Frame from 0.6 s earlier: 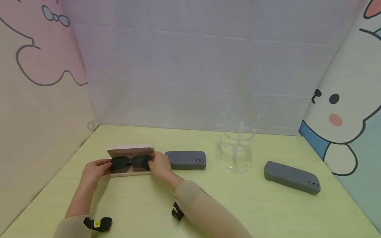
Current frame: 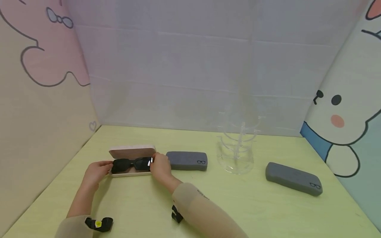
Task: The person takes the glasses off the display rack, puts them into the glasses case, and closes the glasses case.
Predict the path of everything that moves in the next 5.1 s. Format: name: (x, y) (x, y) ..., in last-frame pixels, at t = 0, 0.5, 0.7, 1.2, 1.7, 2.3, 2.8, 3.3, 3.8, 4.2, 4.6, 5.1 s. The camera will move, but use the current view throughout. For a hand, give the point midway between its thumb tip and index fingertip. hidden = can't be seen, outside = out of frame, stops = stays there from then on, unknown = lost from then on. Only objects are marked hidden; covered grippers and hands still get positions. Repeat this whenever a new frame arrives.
left hand: (111, 164) (111, 163) (111, 163) (108, 149) (114, 145) (114, 151) (113, 154) (113, 156) (115, 166) stops
right hand: (151, 161) (151, 162) (152, 160) (153, 144) (149, 146) (148, 151) (147, 153) (147, 156) (148, 165) (148, 165) (149, 165) (152, 160)

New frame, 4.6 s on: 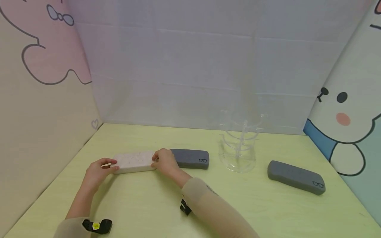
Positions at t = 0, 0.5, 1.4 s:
left hand: (117, 165) (118, 163) (142, 155)
right hand: (150, 163) (153, 159) (184, 162)

